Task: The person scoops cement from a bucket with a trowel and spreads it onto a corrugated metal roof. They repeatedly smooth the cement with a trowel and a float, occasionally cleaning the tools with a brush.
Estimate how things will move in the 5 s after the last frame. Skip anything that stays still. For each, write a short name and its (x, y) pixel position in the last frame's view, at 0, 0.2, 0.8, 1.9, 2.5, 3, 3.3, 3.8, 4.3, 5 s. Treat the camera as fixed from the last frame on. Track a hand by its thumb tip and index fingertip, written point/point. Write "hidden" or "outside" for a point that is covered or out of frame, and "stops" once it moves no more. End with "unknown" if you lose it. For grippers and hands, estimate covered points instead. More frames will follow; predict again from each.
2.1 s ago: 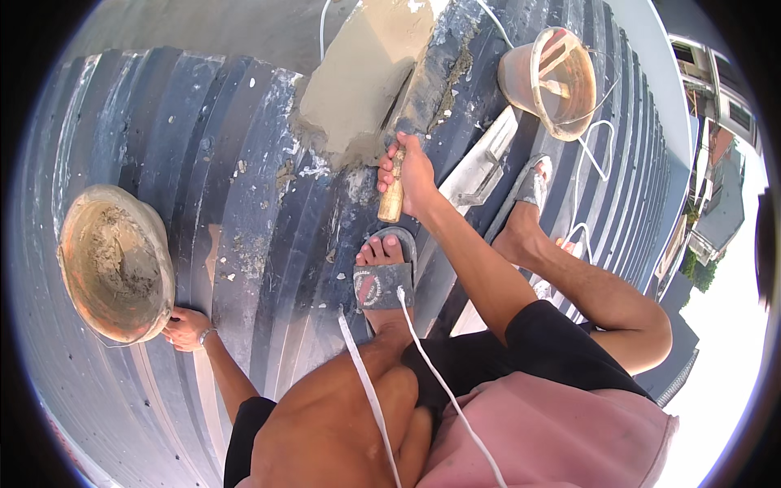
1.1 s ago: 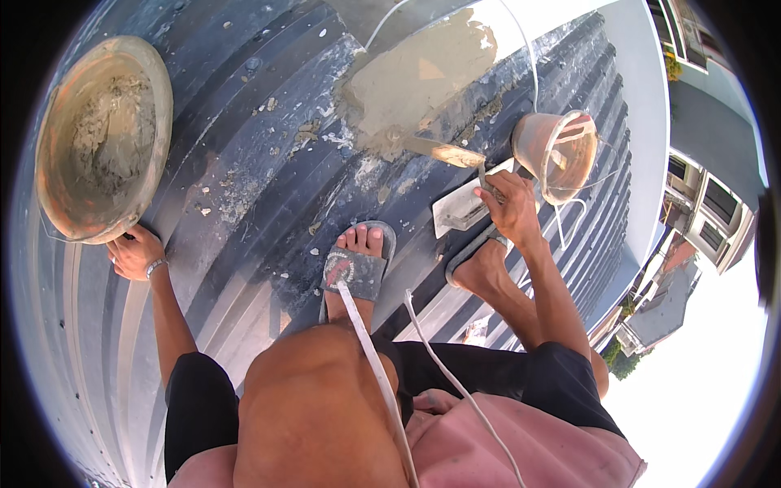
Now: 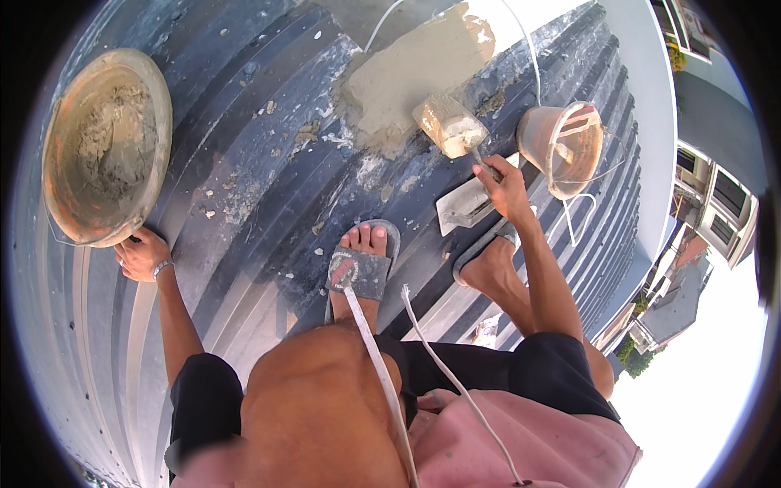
wooden-handled metal trowel: (460, 137) (456, 140) (438, 151) (420, 149) (419, 149) (458, 115) (477, 93) (463, 95) (455, 135) (464, 91)
right hand: (474, 168)/(481, 166) (472, 166)/(466, 176) (444, 174)/(428, 185) (426, 178)/(421, 191) (426, 179)/(423, 191) (457, 132)/(443, 150) (484, 104)/(463, 115) (471, 103)/(450, 112) (455, 141)/(437, 151) (461, 98)/(451, 108)

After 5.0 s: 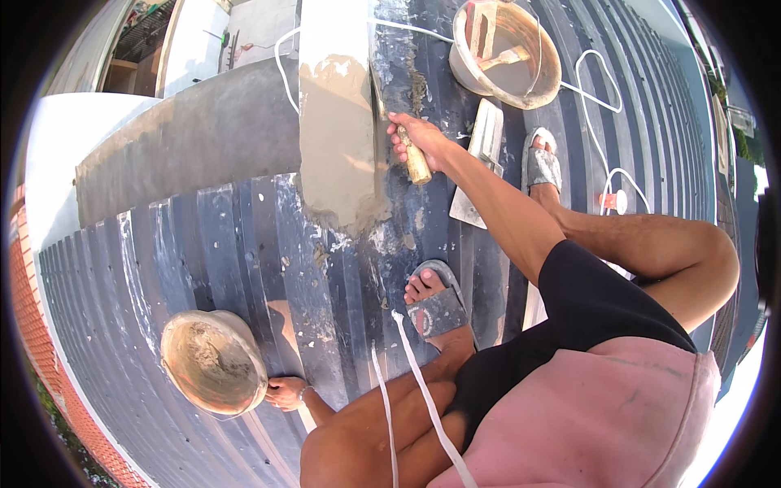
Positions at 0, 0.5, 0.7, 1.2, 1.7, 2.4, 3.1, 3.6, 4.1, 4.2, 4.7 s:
wooden-handled metal trowel: (384, 110) (386, 153) (389, 180) (416, 225) (390, 102) (388, 138) (399, 217) (413, 230) (412, 140) (411, 138) (404, 69)
right hand: (389, 116)/(392, 132) (395, 158)/(399, 175) (399, 181)/(401, 200) (417, 234)/(415, 253) (396, 110)/(390, 114) (394, 147)/(391, 150) (409, 232)/(407, 234) (429, 243)/(425, 249) (437, 162)/(436, 152) (435, 161)/(434, 149) (431, 84)/(436, 73)

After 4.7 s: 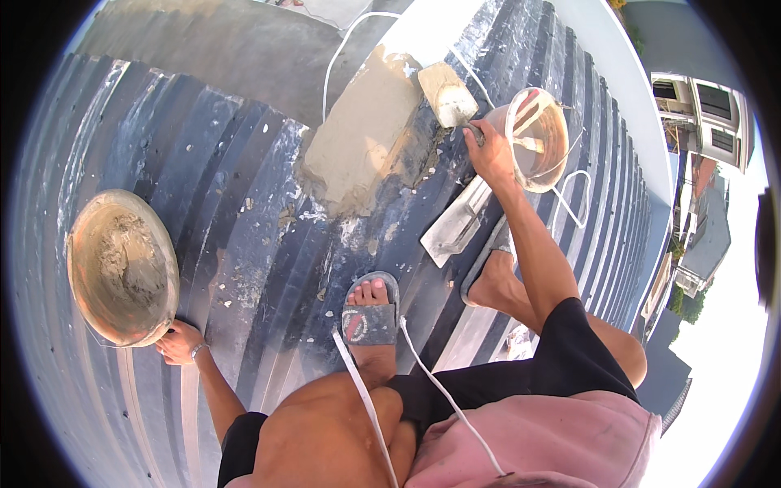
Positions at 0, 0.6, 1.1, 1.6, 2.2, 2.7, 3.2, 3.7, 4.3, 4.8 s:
wooden-handled metal trowel: (454, 106) (458, 94) (441, 117) (409, 187) (350, 176) (207, 262) (190, 221) (268, 213) (292, 136) (261, 168)
bucket of wet cement: (123, 268) (123, 268) (123, 268) (123, 268) (123, 268) (125, 268) (125, 247) (128, 248) (129, 240) (144, 221)
left hand: (164, 319)/(156, 327) (165, 317)/(157, 326) (165, 317)/(155, 326) (163, 317)/(153, 327) (176, 316)/(160, 322) (105, 320)/(101, 310) (88, 274)/(86, 260) (89, 274)/(91, 259) (124, 284)/(103, 267) (128, 257)/(104, 223)
right hand: (467, 130)/(474, 125) (463, 120)/(473, 114) (446, 147)/(456, 136) (417, 219)/(421, 207) (382, 233)/(375, 202) (252, 276)/(249, 251) (255, 257)/(229, 236) (341, 211)/(313, 201) (358, 165)/(346, 137) (329, 176)/(310, 154)

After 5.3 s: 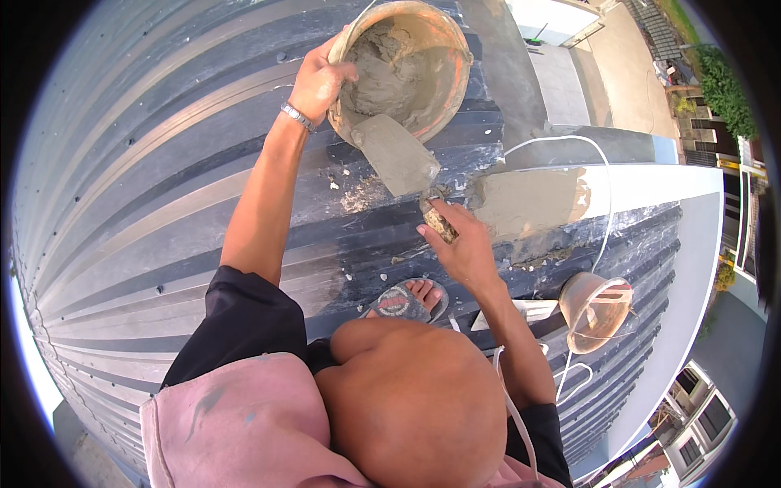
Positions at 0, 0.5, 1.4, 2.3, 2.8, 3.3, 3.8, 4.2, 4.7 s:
wooden-handled metal trowel: (406, 166) (472, 121) (443, 194) (527, 205) (520, 193) (551, 196) (492, 206) (486, 212) (499, 224)
bucket of wet cement: (399, 76) (397, 80) (393, 74) (364, 76) stops
left hand: (352, 74)/(361, 29) (356, 62)/(386, 27) (342, 56)/(357, 22) (286, 72)/(269, 64) (277, 82)/(287, 78) (284, 80)/(287, 79) (259, 70)/(258, 71) (277, 118)/(261, 115) (277, 123)/(265, 118)
right hand: (425, 231)/(432, 204) (520, 173)/(515, 142) (450, 261)/(459, 235) (564, 210)/(562, 215) (554, 184)/(552, 192) (589, 207)/(589, 215) (485, 244)/(496, 240) (472, 245)/(486, 243) (488, 263)/(500, 262)

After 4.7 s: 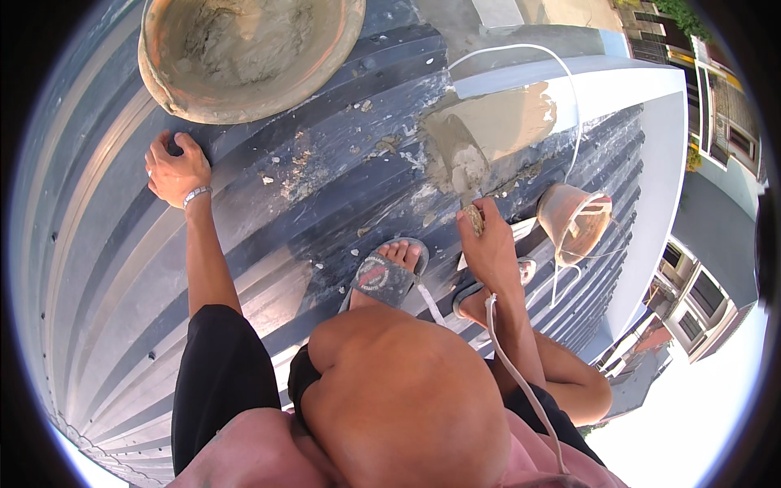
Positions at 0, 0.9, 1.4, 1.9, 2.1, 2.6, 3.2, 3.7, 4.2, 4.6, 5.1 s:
wooden-handled metal trowel: (464, 166) (496, 167) (469, 145) (513, 161) (510, 134) (467, 106) (488, 134) (528, 138) (498, 131) (482, 144) (480, 138)
right hand: (462, 214)/(473, 207) (514, 219)/(516, 209) (492, 190)/(499, 179) (536, 204)/(542, 194) (542, 163)/(548, 152) (511, 121)/(516, 109) (528, 132)/(520, 122) (564, 147)/(560, 134) (521, 166)/(525, 162) (494, 181)/(503, 180) (481, 180)/(489, 181)

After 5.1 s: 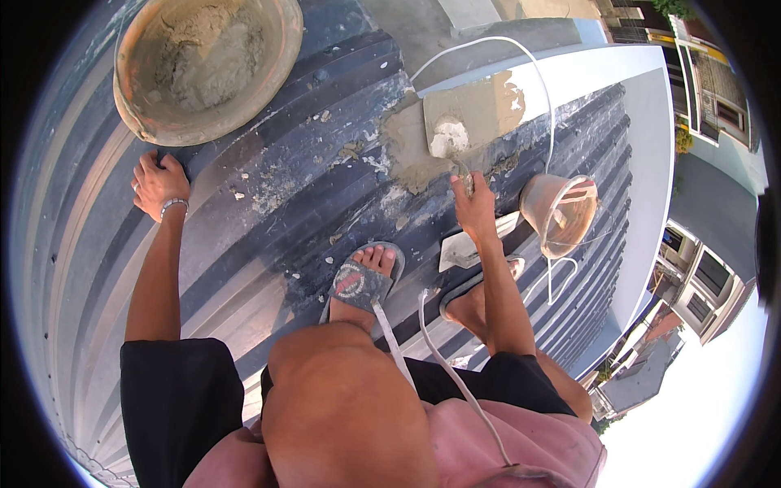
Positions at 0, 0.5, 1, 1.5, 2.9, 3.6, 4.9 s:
wooden-handled metal trowel: (448, 137) (436, 136) (449, 131) (501, 114) (423, 143) (420, 143) (505, 103)
right hand: (453, 179)/(462, 179) (451, 176)/(464, 173) (457, 170)/(460, 178) (501, 150)/(496, 163) (445, 179)/(457, 178) (436, 183)/(449, 180) (505, 134)/(513, 139)

